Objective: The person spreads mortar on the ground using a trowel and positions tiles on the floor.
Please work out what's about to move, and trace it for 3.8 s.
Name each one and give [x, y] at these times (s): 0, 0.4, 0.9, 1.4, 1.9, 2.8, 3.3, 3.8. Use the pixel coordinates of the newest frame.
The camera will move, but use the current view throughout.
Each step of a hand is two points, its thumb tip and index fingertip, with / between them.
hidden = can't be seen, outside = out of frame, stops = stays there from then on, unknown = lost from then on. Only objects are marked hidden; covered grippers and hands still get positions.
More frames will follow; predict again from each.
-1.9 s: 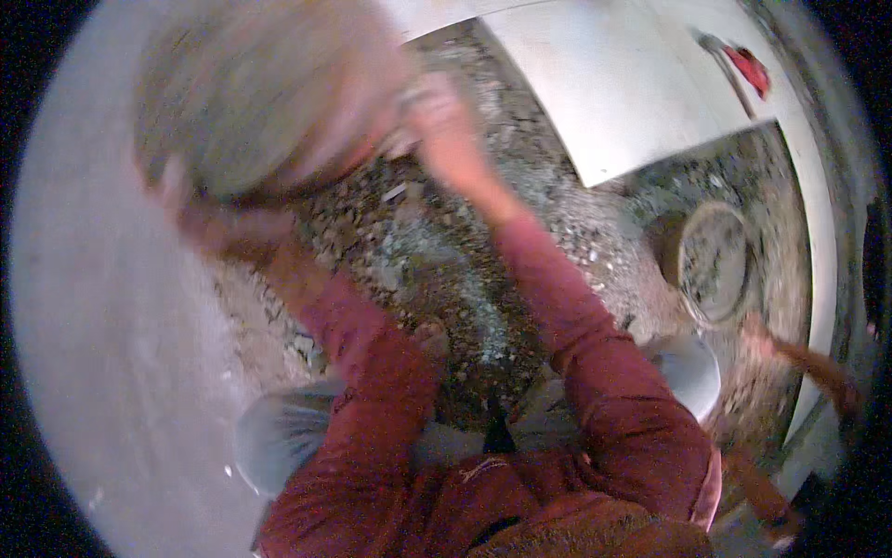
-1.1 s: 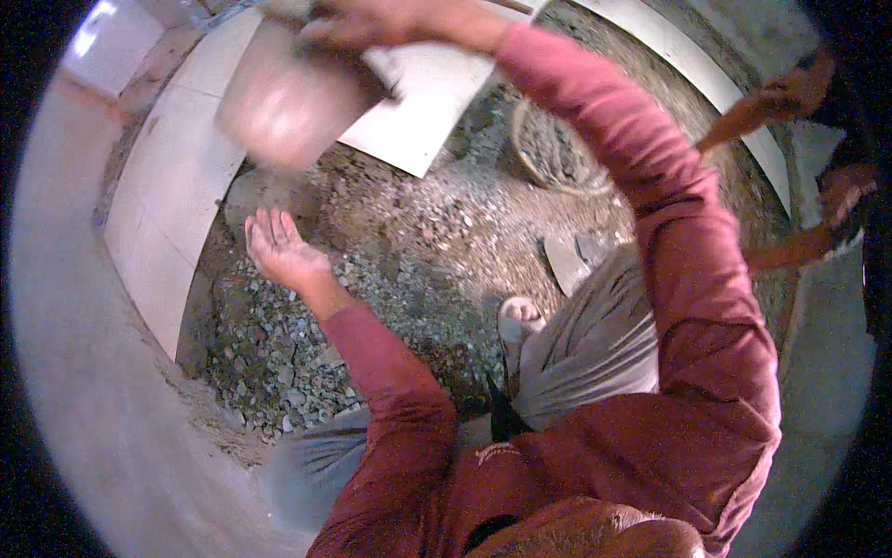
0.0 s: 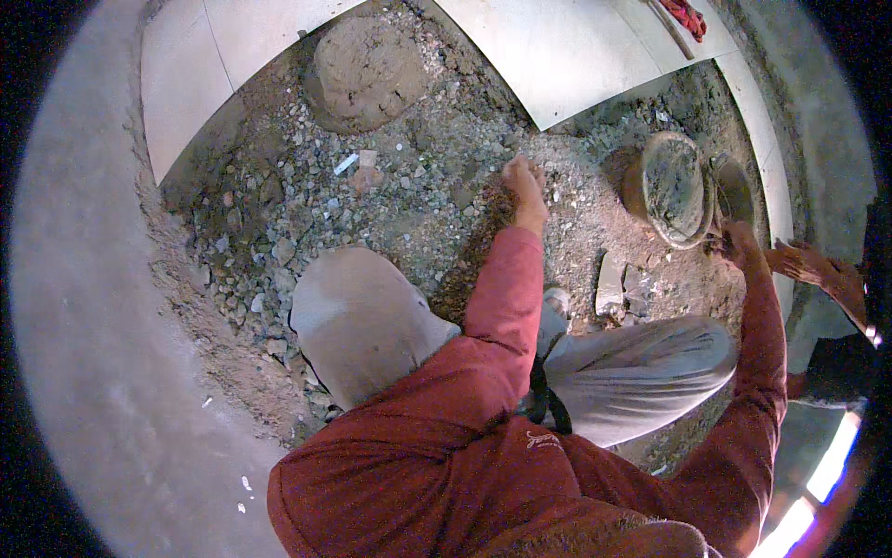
mortar bucket: [730, 193] hidden hidden hidden hidden [765, 335] stops
mortar bucket: [670, 190] [665, 194] [502, 188] [382, 160] [444, 17] [618, 39] [775, 202] [809, 232]
left hand: [520, 156]/[524, 157] [573, 210]/[581, 217] [468, 206]/[500, 179] [309, 201]/[313, 174] [250, 74]/[206, 52] [241, 171]/[246, 141] unknown
right hand: [728, 217]/[718, 225] [718, 149]/[709, 161] [688, 118]/[656, 153] [445, 103]/[449, 112] outside [587, 26]/[602, 6] [695, 181]/[699, 163] [603, 293]/[614, 280]

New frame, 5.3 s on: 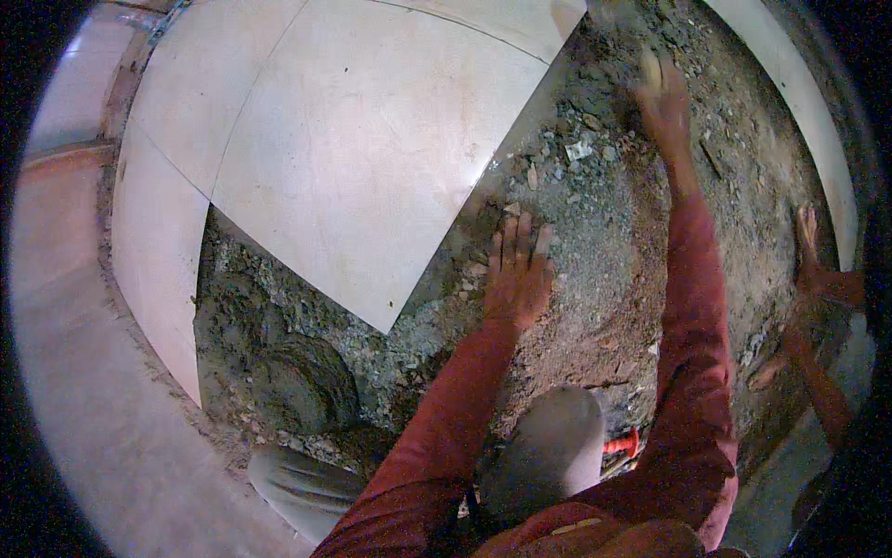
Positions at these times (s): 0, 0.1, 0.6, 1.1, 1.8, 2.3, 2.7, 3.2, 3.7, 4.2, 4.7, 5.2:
trowel with wooden handle: [637, 35] [640, 44] [651, 84] [660, 133] [616, 357] [287, 467] [300, 433] [316, 370] [338, 368] [354, 397] [373, 378] [347, 383]
left hand: [548, 265]/[542, 228] [551, 267]/[545, 230] [550, 269]/[547, 230] [553, 261]/[547, 227] [205, 445]/[197, 409] [298, 428]/[291, 433] stops
right hand: [635, 76]/[657, 51] outside outside [660, 186]/[667, 169] [627, 395]/[643, 360] [337, 481]/[330, 439] [326, 441]/[331, 414] [353, 378]/[380, 368] [387, 379]/[421, 363] [395, 403]/[425, 370] [420, 379]/[445, 350] [397, 386]/[403, 349]

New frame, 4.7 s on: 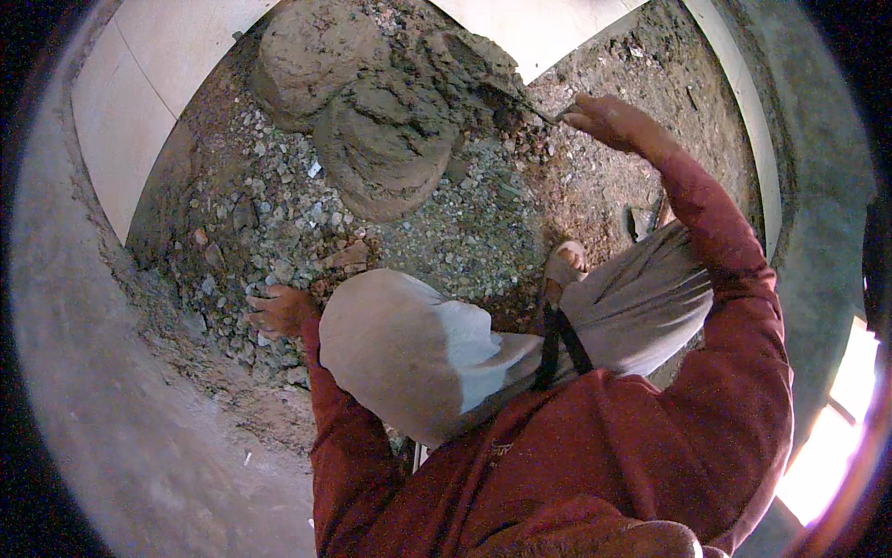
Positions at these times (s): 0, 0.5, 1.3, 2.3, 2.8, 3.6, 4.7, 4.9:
trowel with wooden handle: [527, 106] [505, 100] [580, 103] [533, 132] [569, 98] [445, 124] [247, 129] [230, 165]
right hand: [569, 115]/[577, 109] [555, 112]/[555, 92] [626, 100]/[636, 94] [539, 137]/[534, 147] [626, 107]/[617, 97] [503, 145]/[494, 128] [301, 124]/[302, 99] [298, 130]/[299, 106]

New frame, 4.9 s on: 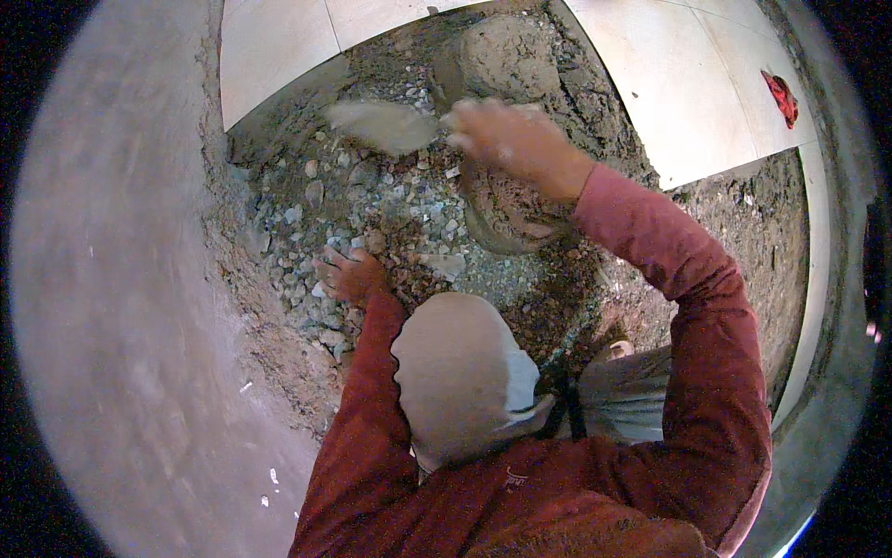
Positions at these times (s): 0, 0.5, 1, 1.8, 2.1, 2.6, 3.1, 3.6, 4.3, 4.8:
trowel with wooden handle: [390, 127] [528, 44] [551, 44] [536, 205] [515, 150] [429, 80] [401, 60] [330, 120] [584, 48] [543, 14]
right hand: [470, 134]/[477, 112] [554, 71]/[562, 70] [580, 60]/[585, 60] [505, 240]/[518, 235] [488, 181]/[505, 181] [443, 124]/[456, 110] [462, 65]/[450, 39] [381, 124]/[391, 116] [587, 92]/[599, 97] [511, 57]/[525, 49]

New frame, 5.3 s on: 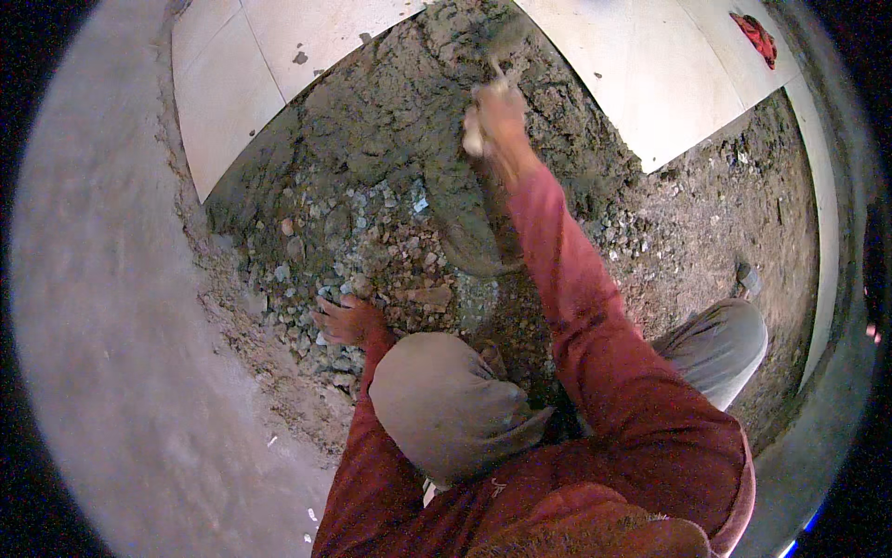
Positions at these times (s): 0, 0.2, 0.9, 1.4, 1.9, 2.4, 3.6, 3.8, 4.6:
trowel with wooden handle: [499, 53] [528, 82] [544, 104] [606, 102] [492, 187] [505, 194] [636, 201] [651, 188] [530, 48]
right hand: [475, 88]/[482, 92] [495, 118]/[500, 123] [509, 119]/[514, 124] [615, 139]/[613, 136] [549, 224]/[539, 181] [589, 197]/[557, 167] [657, 242]/[666, 234] [667, 227]/[669, 235] [570, 86]/[571, 75]

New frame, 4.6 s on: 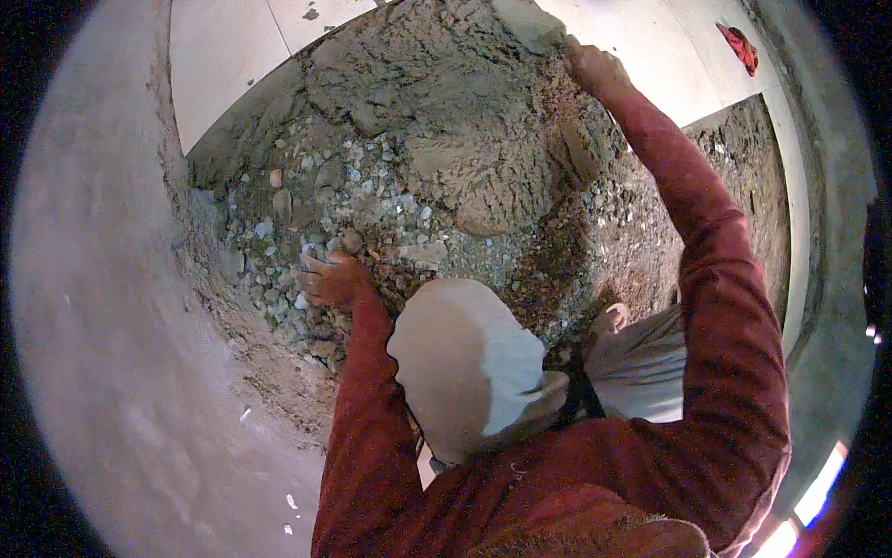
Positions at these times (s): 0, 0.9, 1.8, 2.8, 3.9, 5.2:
trowel with wooden handle: [532, 25] [393, 99] [460, 184] hidden [494, 115] [380, 31]
right hand: [567, 62]/[567, 53] [447, 114]/[448, 104] [524, 203]/[518, 169] [564, 6]/[571, 2] [482, 170]/[498, 165] [391, 83]/[384, 70]

